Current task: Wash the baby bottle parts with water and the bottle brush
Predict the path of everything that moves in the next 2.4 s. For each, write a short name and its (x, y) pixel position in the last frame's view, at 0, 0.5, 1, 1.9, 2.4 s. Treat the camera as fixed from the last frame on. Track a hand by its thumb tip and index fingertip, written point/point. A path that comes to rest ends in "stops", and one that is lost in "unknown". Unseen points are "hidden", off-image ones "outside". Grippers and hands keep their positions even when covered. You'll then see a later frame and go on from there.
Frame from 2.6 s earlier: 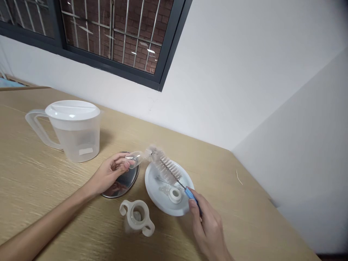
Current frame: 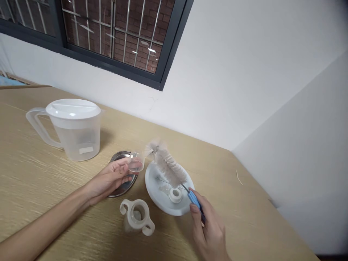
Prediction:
bottle brush with blue handle: (175, 175) (171, 176) stops
left hand: (130, 164)/(139, 161) (134, 169)/(134, 158) (134, 170)/(128, 152) (135, 173)/(130, 154) (133, 167)/(127, 151)

